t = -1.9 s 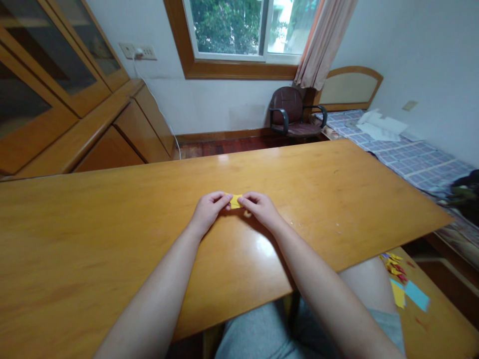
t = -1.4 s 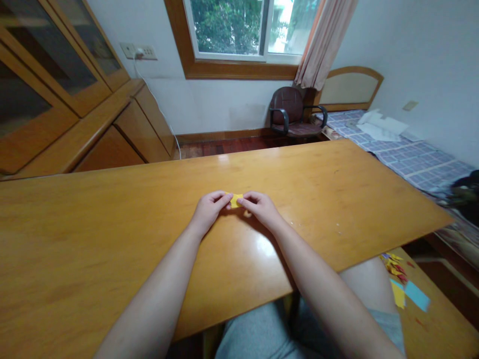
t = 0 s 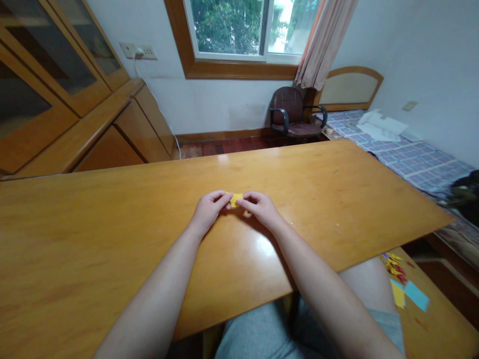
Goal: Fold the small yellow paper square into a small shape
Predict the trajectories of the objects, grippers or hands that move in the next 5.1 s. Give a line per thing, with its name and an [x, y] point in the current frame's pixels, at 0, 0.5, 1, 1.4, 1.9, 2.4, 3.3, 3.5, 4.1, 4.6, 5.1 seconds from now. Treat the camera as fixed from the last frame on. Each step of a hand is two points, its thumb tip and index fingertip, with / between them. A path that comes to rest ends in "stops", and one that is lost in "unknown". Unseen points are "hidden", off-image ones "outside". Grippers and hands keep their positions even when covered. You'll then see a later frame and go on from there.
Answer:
left hand: [232, 196]/[230, 206] [232, 196]/[231, 198] [235, 199]/[232, 201] [234, 197]/[232, 198] [231, 194]/[223, 185] [227, 193]/[223, 184] [235, 199]/[230, 186] stops

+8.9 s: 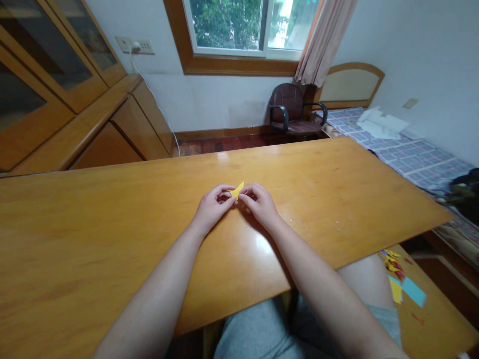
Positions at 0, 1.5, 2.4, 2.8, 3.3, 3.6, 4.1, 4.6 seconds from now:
right hand: [241, 196]/[242, 198] [241, 196]/[245, 188] stops

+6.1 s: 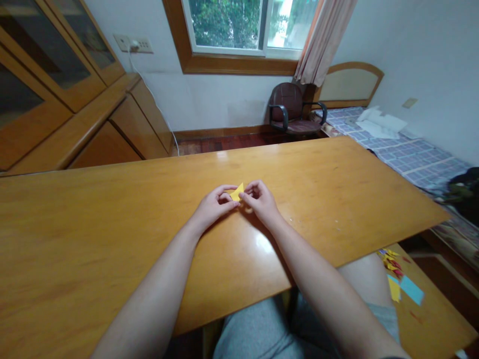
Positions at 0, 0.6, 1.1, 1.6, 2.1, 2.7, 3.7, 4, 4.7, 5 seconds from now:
left hand: [238, 204]/[236, 190] [238, 203]/[237, 189] [237, 203]/[236, 188] [237, 204]/[237, 189] [238, 199]/[233, 186] [234, 195]/[231, 186] [236, 196]/[235, 200] stops
right hand: [241, 195]/[248, 191] [241, 194]/[248, 191] [241, 194]/[246, 193] [237, 199]/[244, 192] [241, 193]/[249, 189] [241, 194]/[249, 178] [241, 195]/[248, 181] stops

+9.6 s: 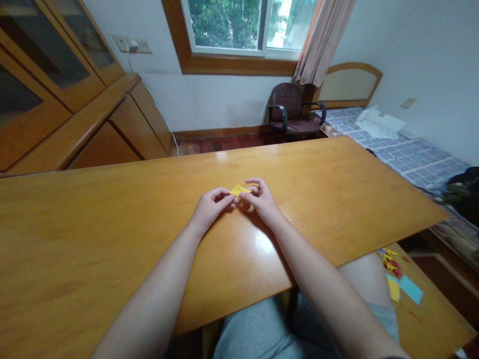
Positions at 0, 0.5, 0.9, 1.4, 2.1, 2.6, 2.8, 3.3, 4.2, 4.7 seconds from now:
small yellow paper: [238, 190] [237, 191] [237, 191] [238, 193] [238, 189] [236, 192] [236, 194] [236, 197] [234, 201] [234, 200]
left hand: [236, 197]/[234, 198] [235, 196]/[233, 200] [236, 195]/[231, 201] [236, 197]/[231, 201] [229, 190]/[232, 197] [234, 195]/[233, 198] [236, 197]/[234, 201] [235, 197]/[235, 200] [232, 195]/[233, 200] [231, 193]/[233, 200]
right hand: [242, 194]/[248, 184] [241, 195]/[247, 185] [241, 195]/[246, 185] [237, 199]/[244, 185] [242, 195]/[247, 184] [238, 196]/[242, 192] [238, 196]/[240, 194] [240, 196]/[239, 193] [239, 199]/[233, 197] [239, 199]/[233, 198]

